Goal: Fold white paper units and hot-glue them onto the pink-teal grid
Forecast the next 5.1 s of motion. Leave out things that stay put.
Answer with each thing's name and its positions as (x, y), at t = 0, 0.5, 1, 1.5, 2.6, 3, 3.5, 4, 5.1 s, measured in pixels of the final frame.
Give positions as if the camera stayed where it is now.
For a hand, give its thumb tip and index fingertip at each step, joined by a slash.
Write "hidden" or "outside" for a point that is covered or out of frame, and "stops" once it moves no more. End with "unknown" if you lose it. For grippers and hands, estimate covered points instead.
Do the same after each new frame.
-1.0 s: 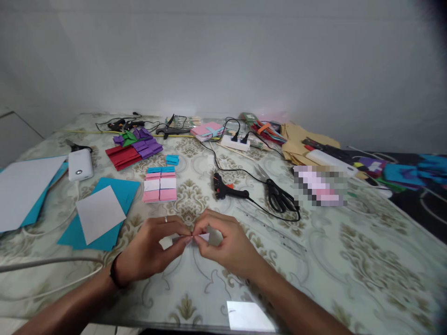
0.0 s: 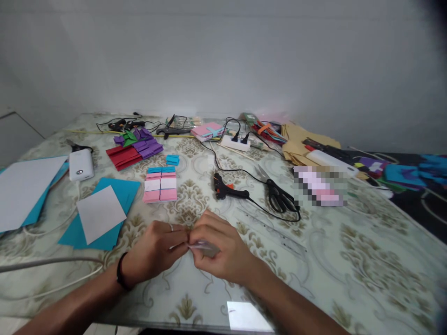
small folded white paper: (196, 247) (198, 254) (192, 250) (189, 243) (185, 228) (188, 231) (191, 227) (187, 229) (200, 238)
left hand: (191, 240)/(186, 253) (192, 252)/(206, 251) (194, 250)/(204, 246) (190, 244)/(199, 241) (190, 227)/(191, 233) (191, 230)/(188, 241) (188, 227)/(189, 233) (183, 220)/(185, 202) (195, 241)/(195, 250)
right hand: (195, 243)/(193, 250) (200, 252)/(197, 256) (200, 245)/(196, 251) (204, 239)/(202, 245) (196, 229)/(203, 238) (195, 228)/(201, 233) (199, 227)/(203, 234) (203, 227)/(195, 231) (195, 241)/(196, 243)

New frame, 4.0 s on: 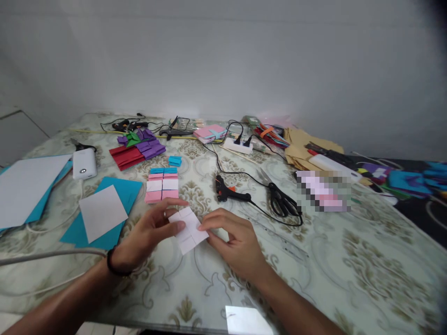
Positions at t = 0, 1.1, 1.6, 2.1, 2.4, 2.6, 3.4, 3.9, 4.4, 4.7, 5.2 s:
small folded white paper: (189, 230) (201, 240) (199, 232) (197, 238) (197, 240) (194, 239) (193, 235) (203, 244) (198, 236) (193, 236) (190, 237)
left hand: (185, 221)/(187, 203) (196, 242)/(195, 252) (194, 236)/(192, 242) (194, 241)/(194, 248) (194, 242)/(195, 249) (190, 239)/(185, 246) (196, 239)/(195, 243) (198, 244)/(190, 262) (196, 239)/(193, 247) (194, 239)/(195, 246) (193, 237)/(192, 246)
right hand: (205, 229)/(196, 233) (196, 242)/(197, 244) (203, 235)/(207, 236) (203, 243)/(205, 243) (205, 244)/(211, 246) (209, 240)/(213, 241) (197, 235)/(199, 238) (197, 248)/(204, 251) (197, 241)/(207, 243) (197, 241)/(200, 242) (199, 238)/(201, 240)

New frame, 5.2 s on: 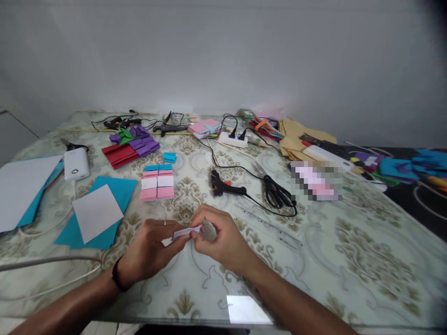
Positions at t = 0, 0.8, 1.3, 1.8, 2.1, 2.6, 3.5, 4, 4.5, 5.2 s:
small folded white paper: (186, 233) (193, 238) (188, 234) (190, 236) (196, 239) (200, 242) (194, 237) (191, 234) (194, 246) (193, 243)
left hand: (188, 233)/(188, 242) (187, 237)/(189, 250) (190, 236)/(195, 238) (190, 240)/(197, 242) (187, 238)/(186, 255) (196, 244)/(182, 262) (195, 242)/(197, 246) (191, 240)/(195, 243) (193, 246)/(194, 260) (194, 249)/(197, 254)
right hand: (194, 233)/(196, 235) (192, 241)/(192, 243) (197, 236)/(197, 238) (200, 238)/(200, 241) (196, 243)/(196, 245) (193, 244)/(195, 246) (197, 241)/(201, 243) (203, 237)/(210, 239) (194, 250)/(197, 254) (195, 245)/(198, 251)

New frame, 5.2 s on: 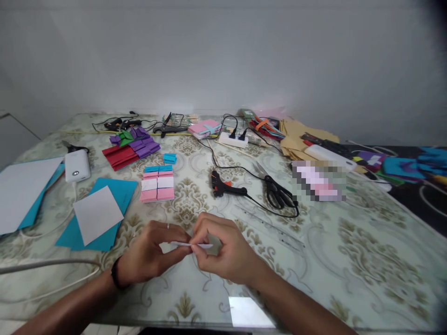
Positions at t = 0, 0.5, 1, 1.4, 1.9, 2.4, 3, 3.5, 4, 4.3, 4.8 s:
small folded white paper: (192, 245) (190, 244) (192, 240) (196, 240) (191, 239) (184, 223) (188, 223) (183, 226) (186, 227) (188, 226) (188, 224)
left hand: (193, 250)/(196, 256) (191, 248)/(198, 252) (194, 244)/(191, 254) (193, 243)/(185, 260) (194, 243)/(192, 253) unknown
right hand: (194, 247)/(197, 253) (197, 245)/(201, 250) (194, 244)/(195, 247) (194, 244)/(200, 247) (195, 243)/(204, 244) (197, 227)/(201, 225) (193, 221)/(191, 218) (197, 222)/(184, 219) (204, 224)/(184, 227) (207, 229)/(186, 231) (192, 225)/(193, 219)

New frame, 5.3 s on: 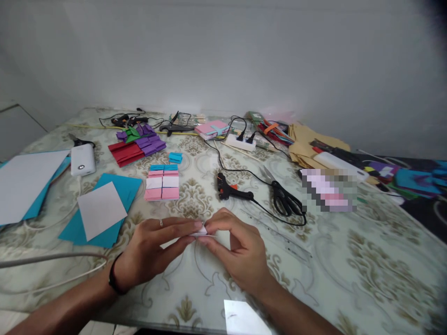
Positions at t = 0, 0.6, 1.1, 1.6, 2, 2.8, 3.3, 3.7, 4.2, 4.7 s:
small folded white paper: (200, 233) (200, 239) (198, 242) (197, 244) (197, 232) (195, 235) (195, 233) (193, 239) (192, 240) (193, 245)
left hand: (191, 237)/(204, 228) (187, 240)/(206, 237) (186, 238)/(199, 241) (188, 240)/(198, 244) (190, 232)/(192, 225) (187, 227)/(187, 237) (189, 233)/(193, 236) (190, 235)/(193, 243) (187, 237)/(188, 244) (191, 244)/(198, 246)
right hand: (199, 234)/(203, 236) (199, 241)/(198, 237) (199, 238)/(199, 241) (204, 239)/(197, 248) (206, 228)/(207, 231) (199, 229)/(203, 237) (200, 229)/(202, 238) (196, 234)/(197, 243) (195, 237)/(195, 241) (203, 243)/(197, 247)

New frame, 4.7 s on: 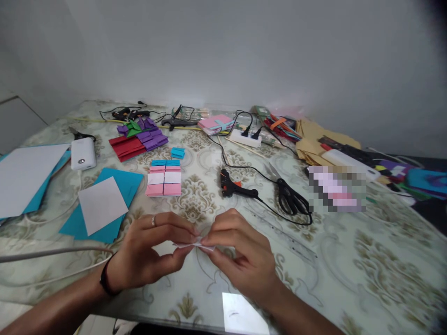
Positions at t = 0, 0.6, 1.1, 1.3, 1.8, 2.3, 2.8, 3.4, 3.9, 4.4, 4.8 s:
small folded white paper: (196, 244) (200, 250) (198, 246) (198, 235) (197, 236) (194, 222) (196, 224) (200, 244) (193, 238) (203, 238) (197, 243)
left hand: (194, 243)/(201, 245) (190, 248)/(197, 258) (195, 245)/(202, 245) (189, 233)/(195, 232) (192, 234)/(196, 236) (181, 223)/(192, 226) (187, 222)/(194, 219) (187, 235)/(193, 245) (177, 230)/(185, 239) (187, 231)/(197, 234) (186, 233)/(192, 241)
right hand: (206, 242)/(201, 246) (204, 246)/(200, 253) (206, 243)/(203, 248) (210, 236)/(205, 239) (206, 234)/(209, 243) (206, 225)/(204, 232) (206, 227)/(205, 237) (203, 238)/(201, 248) (214, 236)/(213, 240) (204, 235)/(203, 245) (199, 237)/(199, 246)

